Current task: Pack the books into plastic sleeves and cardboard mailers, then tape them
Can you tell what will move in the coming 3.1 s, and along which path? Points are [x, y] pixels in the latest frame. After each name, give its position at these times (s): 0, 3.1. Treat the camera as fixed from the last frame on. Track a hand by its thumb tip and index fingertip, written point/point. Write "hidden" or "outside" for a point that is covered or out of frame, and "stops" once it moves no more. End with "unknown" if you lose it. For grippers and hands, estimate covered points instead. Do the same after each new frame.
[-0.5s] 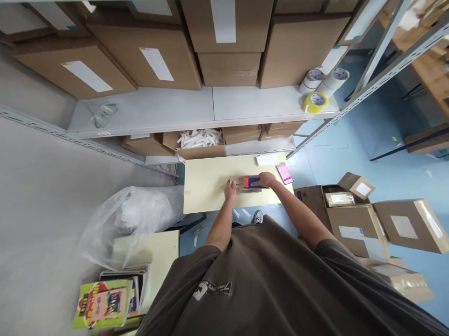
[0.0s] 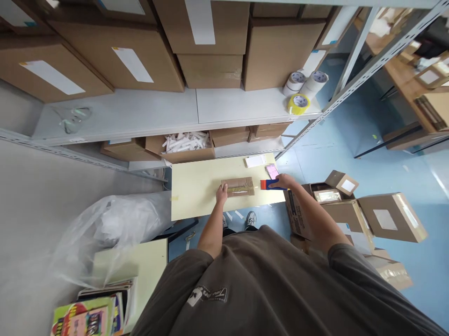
small cardboard mailer box: [238, 188] [222, 181]
orange and blue tape dispenser: [272, 185] [243, 178]
left hand: [226, 183]/[227, 187] [211, 178]/[208, 176]
right hand: [268, 187]/[276, 185] [237, 181]/[247, 180]

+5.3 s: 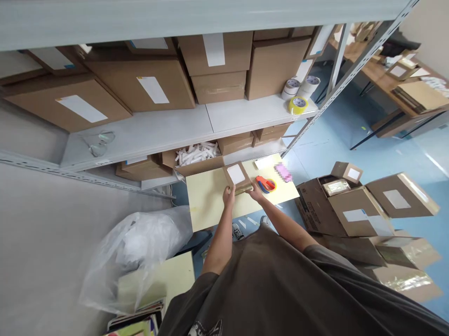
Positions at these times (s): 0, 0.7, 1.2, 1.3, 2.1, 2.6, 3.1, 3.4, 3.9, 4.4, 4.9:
white shipping label: hidden hidden [261, 161] [262, 161] [257, 159] [249, 161] [244, 162] [245, 164] [241, 166] [225, 172] [233, 173]
left hand: [234, 185]/[233, 187] [249, 174]/[247, 168] [257, 163]/[255, 165] [257, 163]/[256, 165] [251, 158]/[250, 162] [240, 161]/[239, 167] [236, 164]/[236, 170] [239, 168]/[237, 169] [247, 173]/[244, 172] [232, 181]/[230, 178] [238, 182]/[235, 178]
right hand: [245, 191]/[246, 184] [268, 175]/[268, 163] [266, 172]/[263, 163] [265, 173]/[261, 164] [267, 158]/[262, 153] [259, 155]/[260, 158] [265, 151]/[265, 154] [272, 155]/[269, 152] [263, 165]/[261, 165] [241, 182]/[241, 182] [246, 182]/[246, 184]

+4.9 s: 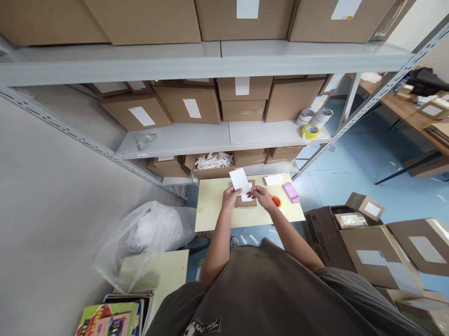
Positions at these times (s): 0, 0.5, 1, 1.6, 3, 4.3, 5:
white shipping label: [240, 181] [246, 181] [260, 191] [279, 192] [291, 185] [193, 192] [250, 191]
left hand: [243, 189]/[241, 186] [249, 190]/[241, 182] [266, 191]/[264, 191] [282, 191]/[280, 191] [292, 186]/[287, 188] [193, 191]/[196, 194] [248, 195]/[247, 200]
right hand: [250, 190]/[250, 193] [257, 191]/[256, 194] [266, 191]/[263, 194] [287, 191]/[281, 194] [297, 186]/[295, 189] [209, 171]/[210, 178] [252, 193]/[255, 198]

